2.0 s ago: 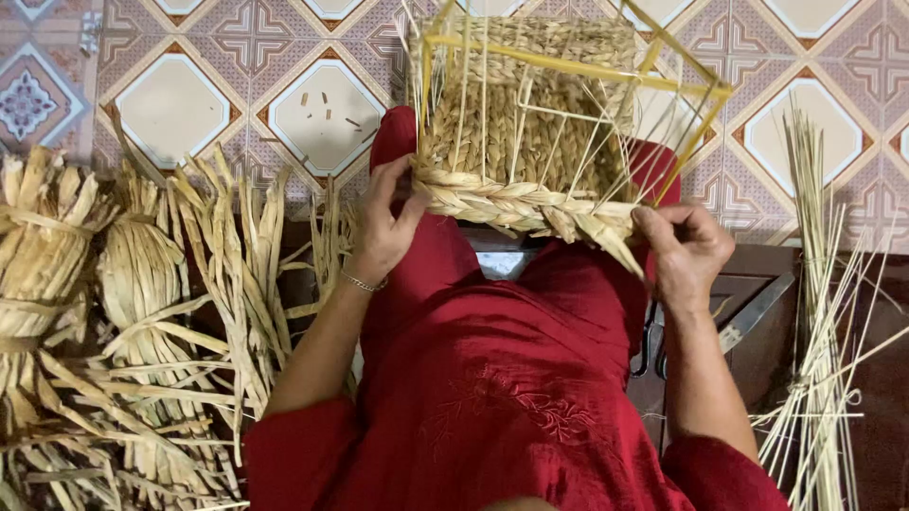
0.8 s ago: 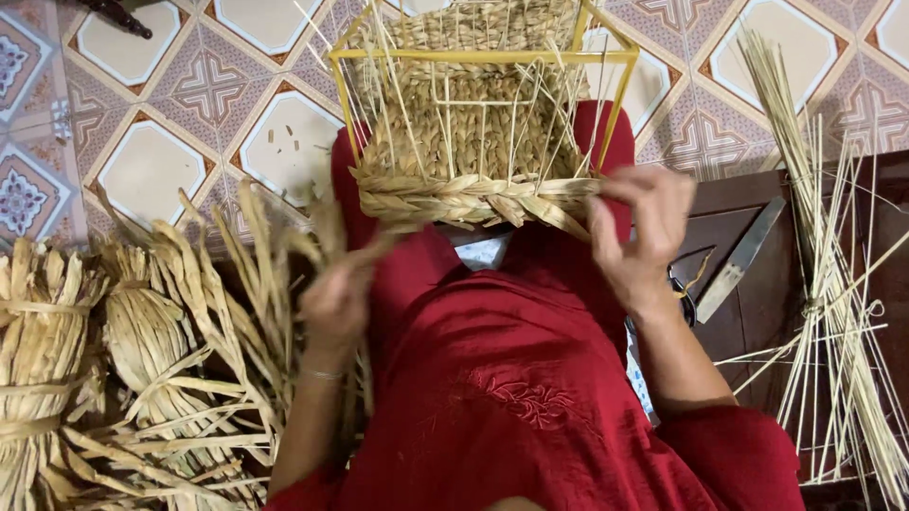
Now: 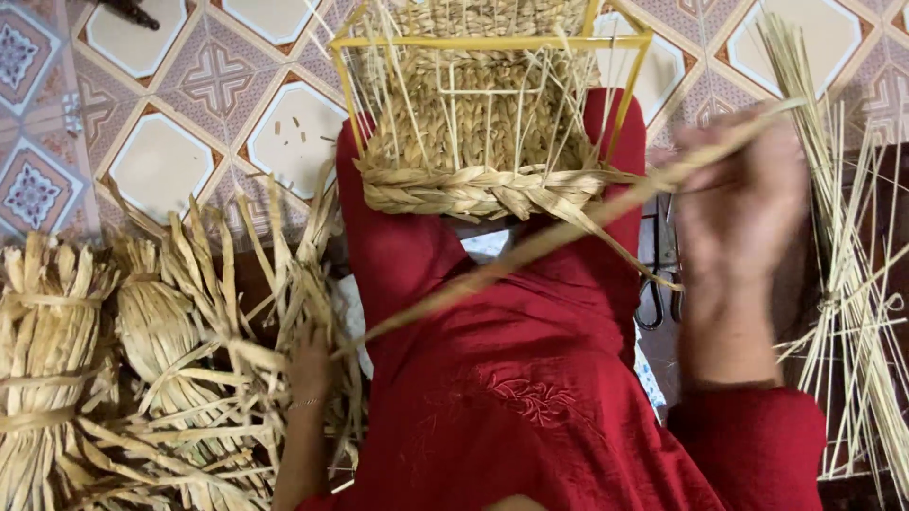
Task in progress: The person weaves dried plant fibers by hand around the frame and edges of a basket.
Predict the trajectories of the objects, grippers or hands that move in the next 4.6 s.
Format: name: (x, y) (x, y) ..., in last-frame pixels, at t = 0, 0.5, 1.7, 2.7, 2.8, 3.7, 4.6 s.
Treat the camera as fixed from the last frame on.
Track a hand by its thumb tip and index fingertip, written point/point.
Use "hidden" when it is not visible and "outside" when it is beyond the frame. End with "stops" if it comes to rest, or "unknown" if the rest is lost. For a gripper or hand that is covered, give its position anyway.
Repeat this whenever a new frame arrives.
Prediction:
long dried fiber strand: (568, 231) hidden (724, 179) (720, 272) (724, 262) (732, 284) (642, 94)
left hand: (340, 346)/(321, 316) (335, 274)/(324, 253) (530, 166)/(525, 117) (572, 191)/(567, 186) (564, 199)/(560, 182) (567, 177)/(587, 164) (599, 195)/(576, 171)
right hand: (772, 126)/(738, 133) outside (565, 212)/(597, 204) (614, 173)/(618, 174) (606, 181)/(619, 176) (621, 246)/(640, 226) (605, 144)/(590, 116)

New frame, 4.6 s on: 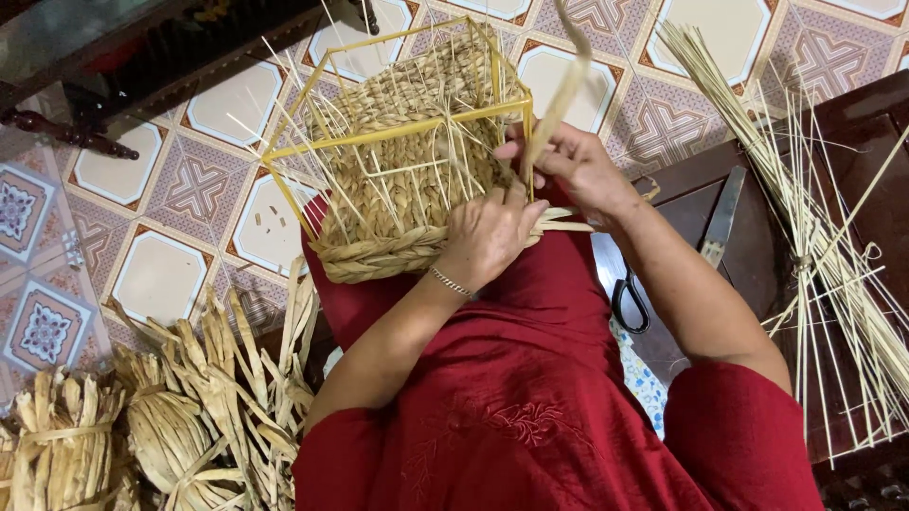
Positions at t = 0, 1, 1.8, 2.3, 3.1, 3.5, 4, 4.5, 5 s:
partly woven basket with yellow frame: (409, 173) (411, 178) (324, 143) (316, 157) (459, 134) (464, 137) (458, 138) (452, 139) (448, 138)
long dried fiber strand: (557, 106) (409, 70) (449, 152) (368, 180) (485, 179) (540, 208) (544, 251) (554, 257) (563, 255)
left hand: (541, 206)/(517, 187) (531, 205)/(521, 216) (302, 167)/(303, 180) (179, 234)/(174, 229) (323, 201)/(305, 179) (346, 199)/(332, 188) (343, 250)/(337, 223) (355, 238)/(347, 210) (363, 228)/(353, 217)
right hand: (534, 158)/(516, 135) (572, 175)/(563, 171) (573, 98)/(565, 99) (480, 115)/(483, 119) (594, 185)/(601, 191) (385, 227)/(372, 214) (358, 207)/(361, 199) (371, 244)/(350, 231) (380, 202)/(394, 193)

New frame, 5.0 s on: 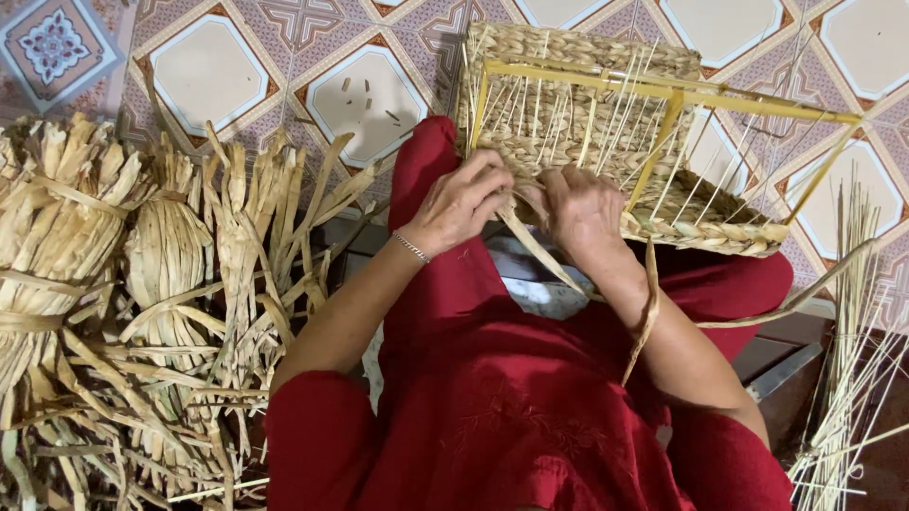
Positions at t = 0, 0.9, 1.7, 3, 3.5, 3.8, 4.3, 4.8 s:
long dried fiber strand: (696, 324) (711, 321) (721, 196) (714, 264) (664, 294) (716, 290) (703, 293) (702, 302)
left hand: (504, 199)/(503, 184) (496, 173)/(509, 168) (527, 226)/(508, 209) (529, 184)/(534, 187) (554, 221)/(538, 211) (538, 206)/(546, 200) (537, 167)/(537, 151) (322, 182)/(301, 167)
right hand: (530, 182)/(548, 181) (548, 246)/(563, 205) (574, 175)/(580, 190) (569, 236)/(571, 214) (577, 201)/(584, 202) (566, 199)/(593, 189) (570, 208)/(597, 209) (571, 204)/(605, 203)

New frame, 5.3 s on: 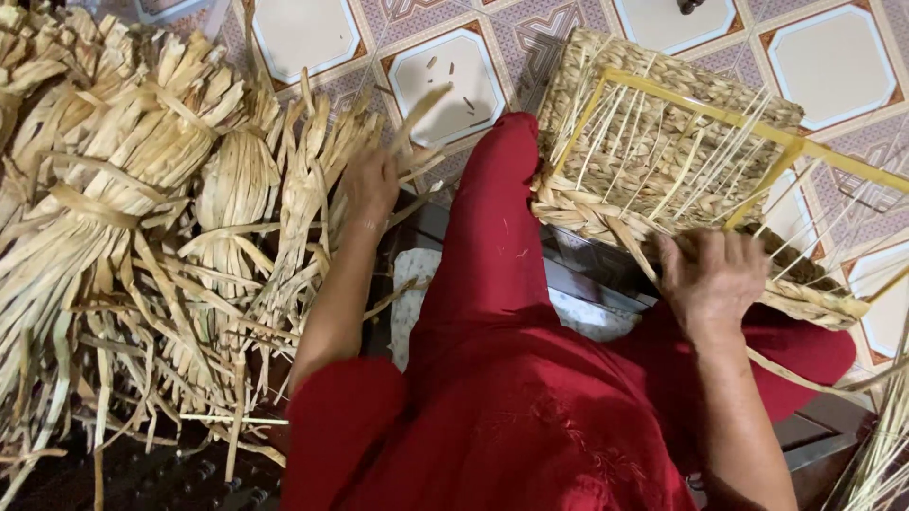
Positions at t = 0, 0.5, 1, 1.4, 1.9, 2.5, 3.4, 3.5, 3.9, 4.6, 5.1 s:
long dried fiber strand: (774, 369) (766, 346) (761, 347) (773, 360) (760, 353) hidden hidden hidden hidden hidden hidden
long dried fiber strand: (395, 142) (581, 261) (763, 276) (775, 293) (774, 291) (814, 306) (808, 298) (802, 303) (819, 318) hidden hidden
left hand: (395, 161)/(395, 157) (540, 272)/(547, 245) (614, 208)/(616, 188) (594, 229)/(600, 230) (601, 205)/(612, 186) (608, 233)/(630, 216) (615, 235)/(616, 237) (620, 223)/(618, 223) (626, 200)/(637, 194) (631, 248)/(649, 228) (636, 263)/(657, 230)
right hand: (658, 236)/(691, 237) (682, 234)/(660, 223) (889, 286)/(899, 285) (632, 232)/(639, 222) (629, 235)/(650, 233) (715, 253)/(726, 256) (661, 230)/(692, 244) (661, 240)/(689, 247) (684, 282)/(712, 272) (702, 262)/(702, 254) (707, 250)/(689, 251)

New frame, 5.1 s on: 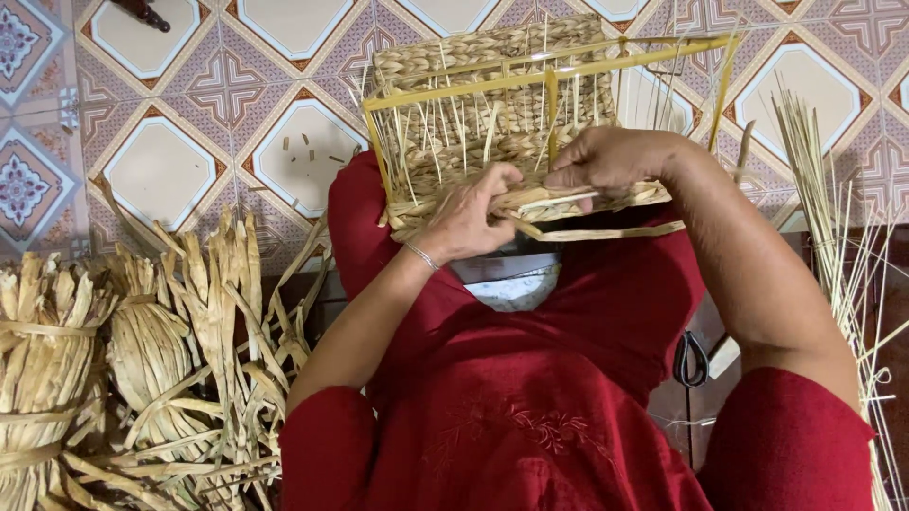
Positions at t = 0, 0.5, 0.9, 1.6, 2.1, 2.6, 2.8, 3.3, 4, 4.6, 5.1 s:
partly woven basket with yellow frame: (543, 135) (536, 124) (536, 123) (535, 126) (537, 130) (532, 127) (528, 130) stops
left hand: (510, 220)/(511, 182) (495, 201)/(488, 191) (492, 206)/(491, 199) (493, 165)/(501, 148) (524, 223)/(516, 210) (514, 195)/(511, 194) (508, 179)/(505, 177) (514, 175)/(534, 164) (512, 168)/(494, 146) (519, 173)/(519, 175) (535, 153)/(521, 151)
right hand: (552, 180)/(546, 186) (541, 185)/(546, 182) (508, 177)/(539, 172) (554, 215)/(553, 196) (549, 181)/(574, 178) (527, 183)/(560, 172) (534, 182)/(561, 172) (586, 220)/(592, 203) (547, 168)/(545, 156) (551, 150)/(543, 138) (566, 170)/(561, 145)

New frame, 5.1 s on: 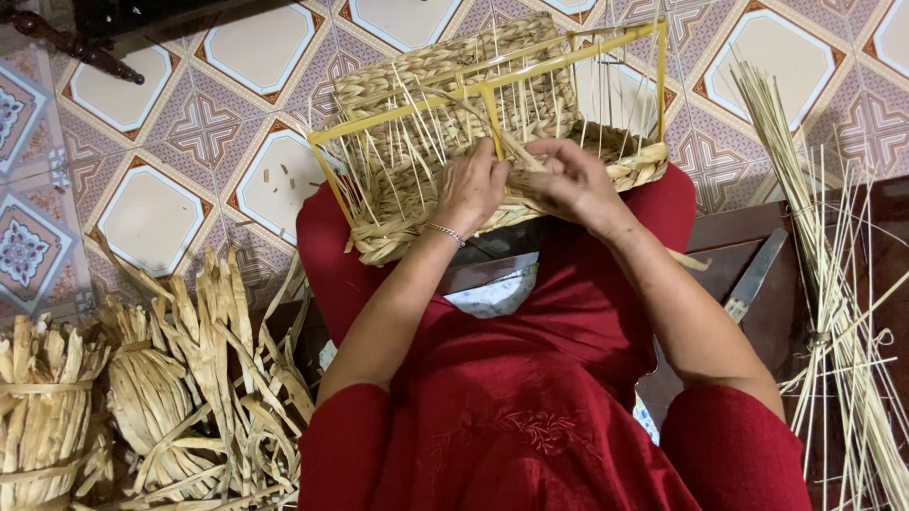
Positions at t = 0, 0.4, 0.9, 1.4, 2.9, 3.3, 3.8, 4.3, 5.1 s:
partly woven basket with yellow frame: (490, 145) (483, 143) (472, 150) (490, 138) (464, 171) (467, 174) (457, 174) stops
left hand: (507, 163)/(493, 163) (501, 162)/(489, 159) (483, 178)/(470, 150) (357, 214)/(329, 195) (489, 205)/(489, 201) (502, 241)/(487, 224) (479, 222)/(476, 221) (483, 192)/(487, 174) (524, 233)/(512, 225)
right hand: (537, 179)/(529, 154) (577, 174)/(570, 188) (588, 165)/(584, 165) (633, 148)/(638, 137) (560, 218)/(561, 219) (547, 182)/(547, 181) (514, 205)/(543, 199) (531, 240)/(535, 218) (540, 198)/(548, 205)

